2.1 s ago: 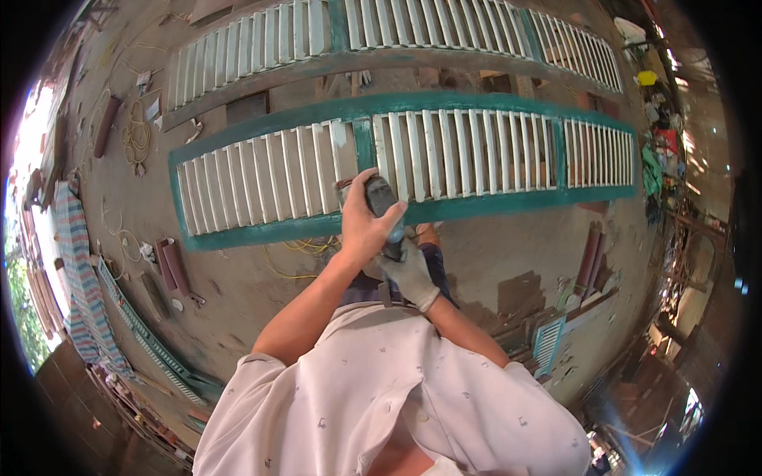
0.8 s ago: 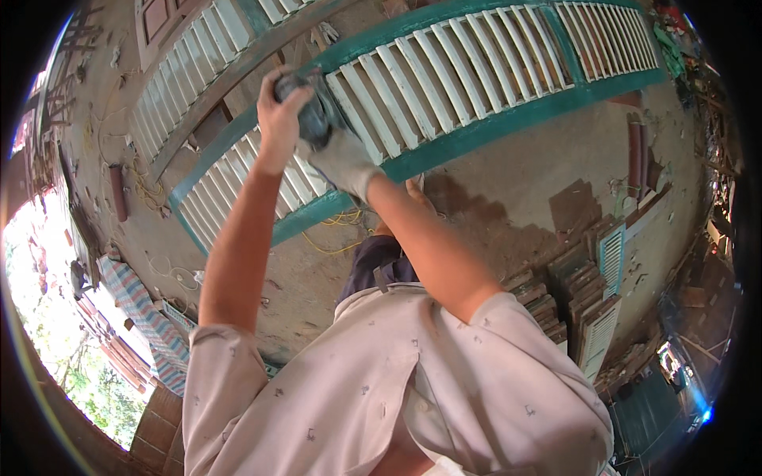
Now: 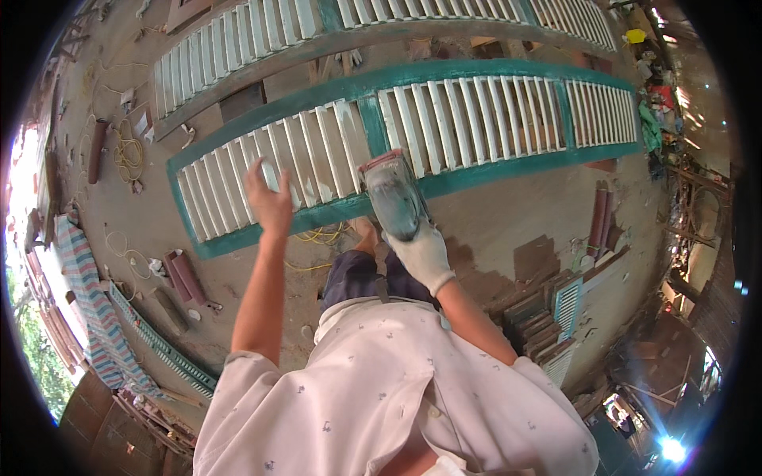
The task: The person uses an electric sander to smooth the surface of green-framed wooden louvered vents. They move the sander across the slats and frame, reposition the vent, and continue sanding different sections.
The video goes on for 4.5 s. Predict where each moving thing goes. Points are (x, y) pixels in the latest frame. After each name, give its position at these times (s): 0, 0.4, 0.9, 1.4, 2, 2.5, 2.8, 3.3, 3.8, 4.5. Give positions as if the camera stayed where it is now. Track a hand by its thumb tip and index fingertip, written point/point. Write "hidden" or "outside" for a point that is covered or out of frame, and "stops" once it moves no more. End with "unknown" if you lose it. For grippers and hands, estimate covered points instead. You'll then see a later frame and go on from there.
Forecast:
gray-blue electric sander: (393, 196) (364, 94) (326, 82) (255, 106) (171, 155) (201, 136) (241, 115) (167, 158) (184, 145) (209, 132)
left hand: (287, 173)/(261, 156) (270, 180)/(251, 168) (274, 182)/(254, 170) (236, 197)/(210, 196) (225, 209)/(202, 217) (220, 206)/(194, 216) stops
right hand: (388, 236)/(406, 227) (368, 126)/(379, 126) (360, 79)/(360, 71) (279, 109)/(278, 90) (175, 160)/(159, 141) (206, 137)/(191, 122) (252, 117)/(234, 96) (164, 168)/(151, 147) (184, 149)/(172, 131) (210, 131)/(196, 117)

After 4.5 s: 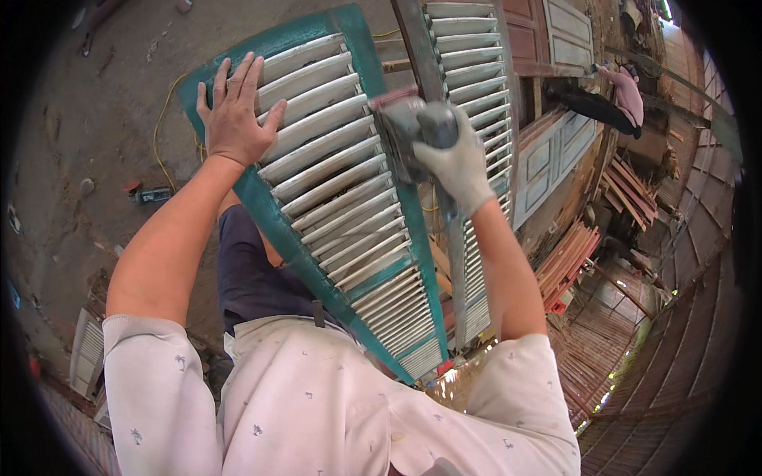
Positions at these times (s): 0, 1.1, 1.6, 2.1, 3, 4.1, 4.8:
gray-blue electric sander: (414, 133) (429, 184) (442, 258) (433, 222) (408, 116) (431, 208) (383, 40)
right hand: (420, 146)/(437, 112) (428, 204)/(453, 167) (441, 282)/(460, 258) (433, 244)/(457, 220) (406, 113)/(443, 89) (430, 225)/(455, 202) (381, 24)/(413, 6)

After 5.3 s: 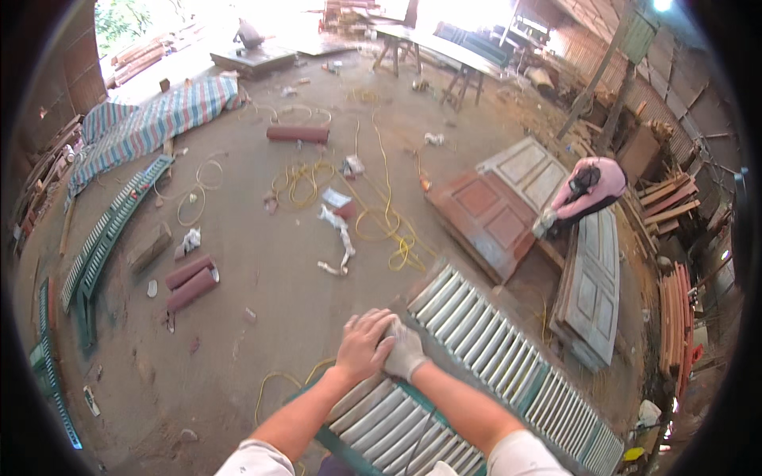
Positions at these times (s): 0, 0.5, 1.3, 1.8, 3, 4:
gray-blue electric sander: (388, 348) (382, 342) (416, 367) (399, 355) (525, 450) (507, 440)
left hand: (392, 345)/(390, 322) (388, 333)/(379, 320) (421, 350)/(412, 341) (401, 352)/(399, 330) (520, 453)/(520, 442) (499, 447)/(507, 430)
right hand: (371, 349)/(383, 326) (394, 356)/(397, 347) (425, 380)/(432, 368) (411, 369)/(416, 356) (523, 456)/(524, 448) (510, 444)/(510, 442)

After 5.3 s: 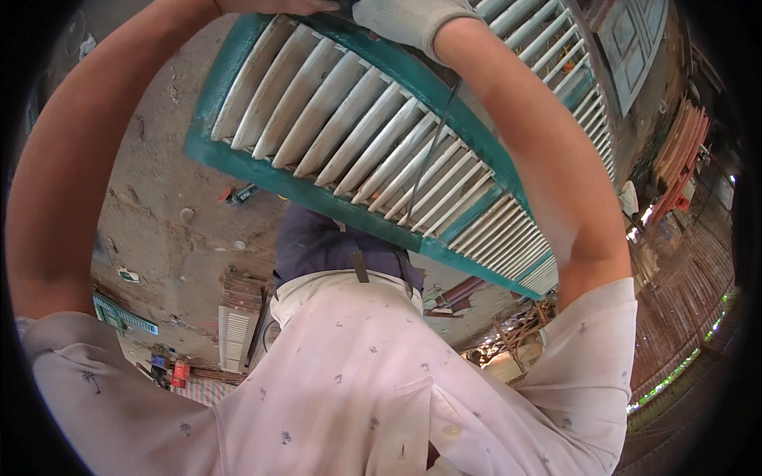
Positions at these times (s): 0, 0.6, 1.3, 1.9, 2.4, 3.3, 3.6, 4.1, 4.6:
gray-blue electric sander: (345, 7) (355, 26) (395, 70) (475, 102) (521, 154) (482, 114) (484, 142) (545, 200) (520, 175)
left hand: outside (333, 17)/outside (390, 49)/outside (462, 120)/(470, 71) (510, 167)/(526, 134) (480, 139)/(497, 98) (492, 139)/(511, 107) (542, 220)/(552, 198) (522, 194)/(544, 174)
right hand: outside (371, 16)/(392, 15) (415, 58)/(430, 62) (476, 109)/(485, 110) (510, 161)/(519, 151) (484, 128)/(494, 115) (504, 126)/(505, 119) (539, 202)/(542, 193) (525, 182)/(522, 175)

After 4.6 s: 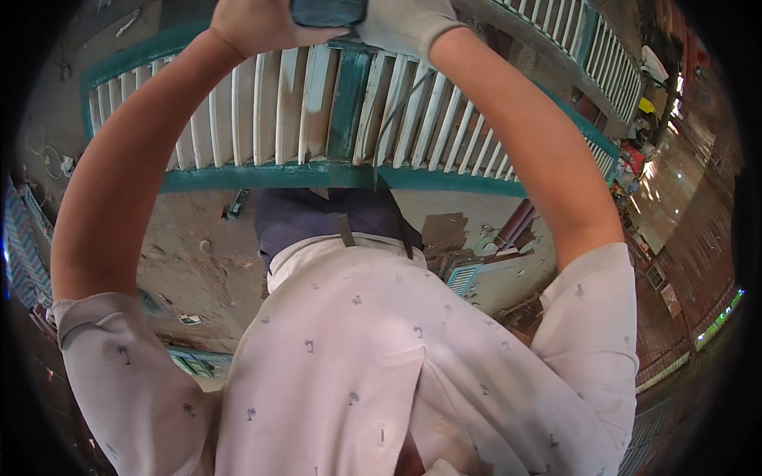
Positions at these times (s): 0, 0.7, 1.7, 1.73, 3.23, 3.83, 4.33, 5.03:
gray-blue electric sander: (327, 12) (494, 46) (523, 151) (523, 153) (311, 115) (321, 131) (291, 182) (237, 214)
left hand: (337, 27)/outside (464, 95)/(459, 39) (317, 201)/(315, 161) (312, 201)/(313, 163) (346, 273)/(355, 264) (296, 282)/(307, 268) (306, 265)/(301, 262) (297, 265)/(299, 265)
right hand: (366, 17)/(373, 15) (534, 80)/(534, 64) (517, 206)/(511, 199) (516, 209)/(510, 203) (325, 227)/(325, 221) (312, 226)/(311, 217) (273, 235)/(274, 225) (231, 251)/(230, 241)

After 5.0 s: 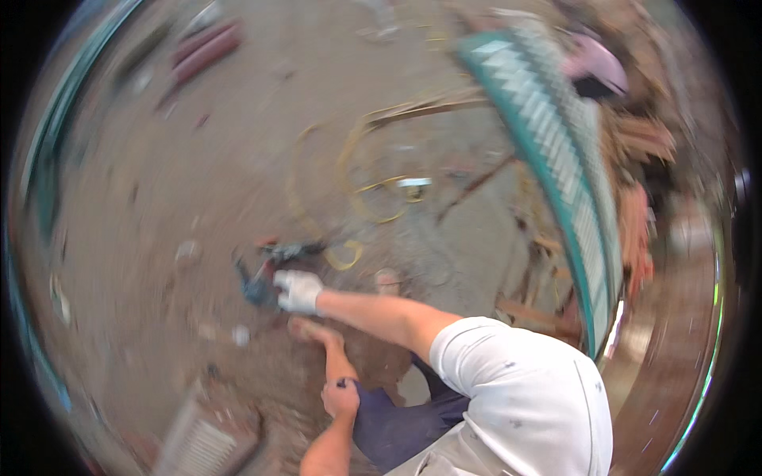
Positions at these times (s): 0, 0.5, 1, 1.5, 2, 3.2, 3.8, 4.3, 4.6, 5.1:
gray-blue electric sander: (256, 286) (258, 243) (258, 243) (258, 243) (258, 243) (258, 243) hidden hidden hidden hidden
green-framed louvered shutter with white slats: (577, 220) (577, 220) (577, 220) (593, 251) (630, 241) (657, 256) (625, 248) (629, 206) (642, 197) (694, 185)
left hand: (350, 380)/(341, 384) (370, 357)/(358, 350) (512, 207)/(489, 218) (519, 207)/(515, 226) (521, 218)/(508, 228) (541, 237)/(522, 240) (537, 227)/(533, 211) (583, 248)/(563, 229) (621, 259)/(603, 237) (685, 247)/(670, 237)
right hand: (281, 296)/(283, 286) (488, 347)/(484, 346) (503, 326)/(496, 323) (524, 335)/(517, 337) (597, 262)/(597, 262) (602, 238)/(595, 246) (604, 189)/(596, 190) (617, 155)/(607, 154) (639, 133)/(628, 131) (678, 76)/(668, 72)

